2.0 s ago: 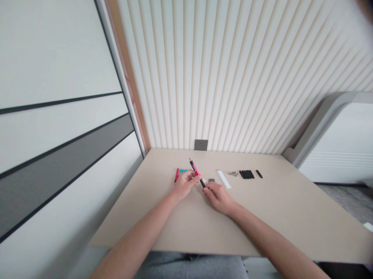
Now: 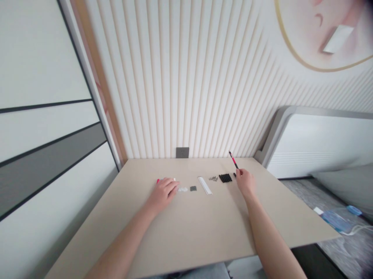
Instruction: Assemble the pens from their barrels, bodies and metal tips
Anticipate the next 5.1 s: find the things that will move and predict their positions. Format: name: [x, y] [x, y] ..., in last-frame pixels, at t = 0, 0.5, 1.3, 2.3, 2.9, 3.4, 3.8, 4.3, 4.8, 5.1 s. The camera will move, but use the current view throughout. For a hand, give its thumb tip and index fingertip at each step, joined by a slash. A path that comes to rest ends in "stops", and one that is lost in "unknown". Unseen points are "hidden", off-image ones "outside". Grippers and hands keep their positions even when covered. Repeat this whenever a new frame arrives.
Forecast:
assembled pink and black pen: [234, 161] [249, 166] stops
pink pen barrel with black grip: [158, 181] hidden hidden [154, 185] [154, 185] [167, 183] [171, 187] [175, 191] [179, 192] [179, 190]
left hand: [176, 188]/[182, 185] [167, 183]/[170, 182] [161, 180]/[162, 181] [158, 184]/[156, 187] [156, 184]/[156, 187] [168, 183]/[173, 181] [174, 188]/[178, 185] [176, 192]/[181, 191] [178, 195]/[184, 193] [179, 193]/[184, 190]
right hand: [238, 170]/[237, 173] [255, 173]/[255, 175] [256, 170]/[256, 171] [196, 182]/[193, 181] [199, 189]/[196, 186] [191, 190]/[187, 187] [189, 192]/[187, 192] [190, 189]/[187, 189] [188, 191]/[185, 189] [188, 191]/[185, 189]

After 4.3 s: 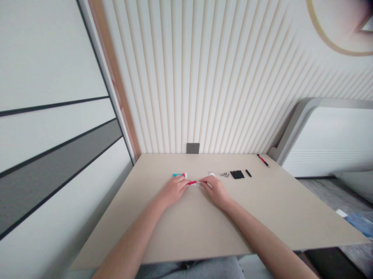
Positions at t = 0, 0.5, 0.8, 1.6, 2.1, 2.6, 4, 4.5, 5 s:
pink pen barrel with black grip: [190, 184] [193, 186] [193, 184] [192, 179] [192, 182] [193, 183] [189, 174] [192, 179] [192, 182]
left hand: [188, 186]/[193, 185] [190, 188]/[196, 187] [191, 187]/[195, 184] [189, 182]/[190, 180] [188, 185]/[190, 183] [188, 185]/[190, 184] [188, 179]/[189, 178] [188, 183]/[190, 180] [189, 184]/[190, 183]
right hand: [202, 183]/[198, 183] [200, 185]/[197, 183] [200, 185]/[197, 183] [203, 186]/[201, 185] [203, 186]/[200, 185] [204, 187]/[203, 189] [218, 176]/[215, 177] [215, 181]/[215, 184] [215, 181]/[215, 185]

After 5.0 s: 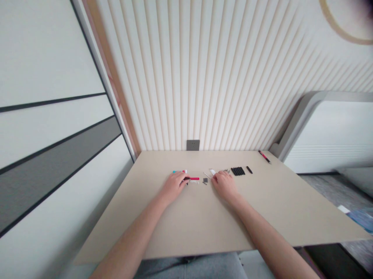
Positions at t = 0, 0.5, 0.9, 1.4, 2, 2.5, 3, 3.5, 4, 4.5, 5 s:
thin white pen refill: [210, 176] [211, 166] [209, 172] [209, 171] [209, 177] [209, 177] [208, 177] [208, 181] [207, 177] stops
right hand: [215, 178]/[215, 182] [211, 170]/[208, 168] [207, 174]/[207, 173] [210, 172]/[209, 171] [204, 179]/[203, 174] [205, 178]/[202, 178] [205, 178]/[205, 178] [203, 182]/[201, 183] [207, 178]/[204, 179] stops

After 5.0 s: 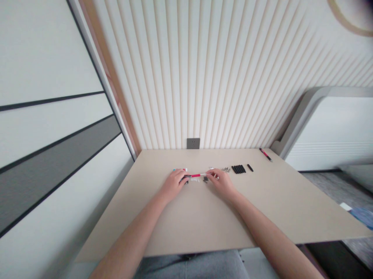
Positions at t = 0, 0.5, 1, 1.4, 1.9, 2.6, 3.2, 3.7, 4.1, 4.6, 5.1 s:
pink pen barrel with black grip: [193, 176] [193, 176] [194, 177] [193, 175] [191, 174] [188, 174] [189, 172] [188, 170] [188, 171] [189, 173] [191, 175]
thin white pen refill: [207, 174] [207, 176] [208, 176] [206, 175] [206, 172] [209, 165] [217, 169] [216, 172] [218, 174] [222, 178] [222, 178]
small metal spring: hidden hidden hidden hidden hidden [198, 166] [199, 174] stops
right hand: [208, 175]/[206, 177] [207, 176]/[206, 179] [207, 175]/[207, 181] [207, 175]/[205, 177] [211, 171]/[210, 173] [219, 165]/[217, 166] [222, 166]/[222, 171] [217, 171]/[218, 170] [203, 173]/[204, 175] [201, 178]/[201, 181] [200, 173]/[196, 174]

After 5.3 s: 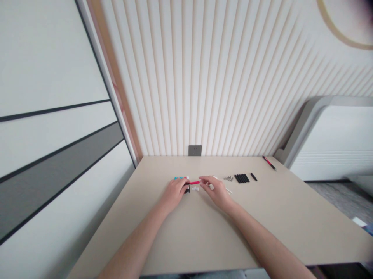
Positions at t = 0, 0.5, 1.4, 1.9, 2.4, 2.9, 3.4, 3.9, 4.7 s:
thin white pen refill: [226, 188] [226, 188] [218, 181] [214, 173] [210, 175] [208, 182] [207, 186] [206, 185] [206, 177]
right hand: [202, 184]/[199, 180] [203, 184]/[199, 177] [221, 182]/[220, 183] [213, 174]/[212, 173] [213, 173]/[214, 174] [203, 183]/[204, 184] [204, 187]/[203, 190] [204, 185]/[202, 189] [213, 175]/[207, 173]

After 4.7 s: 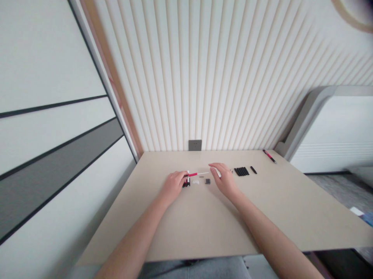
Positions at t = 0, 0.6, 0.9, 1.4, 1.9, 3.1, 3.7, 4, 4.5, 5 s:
thin white pen refill: [205, 170] [203, 173] [211, 172] [212, 174] [211, 173] [203, 183] [207, 180] [203, 181] [212, 169] [205, 173]
right hand: [212, 169]/[207, 167] [199, 175]/[196, 174] [215, 171]/[208, 174] [213, 174]/[207, 176] [211, 172]/[205, 173] [200, 180]/[200, 182] [203, 177]/[204, 183] [201, 182]/[203, 189] [217, 165]/[216, 164] [204, 174]/[203, 174]

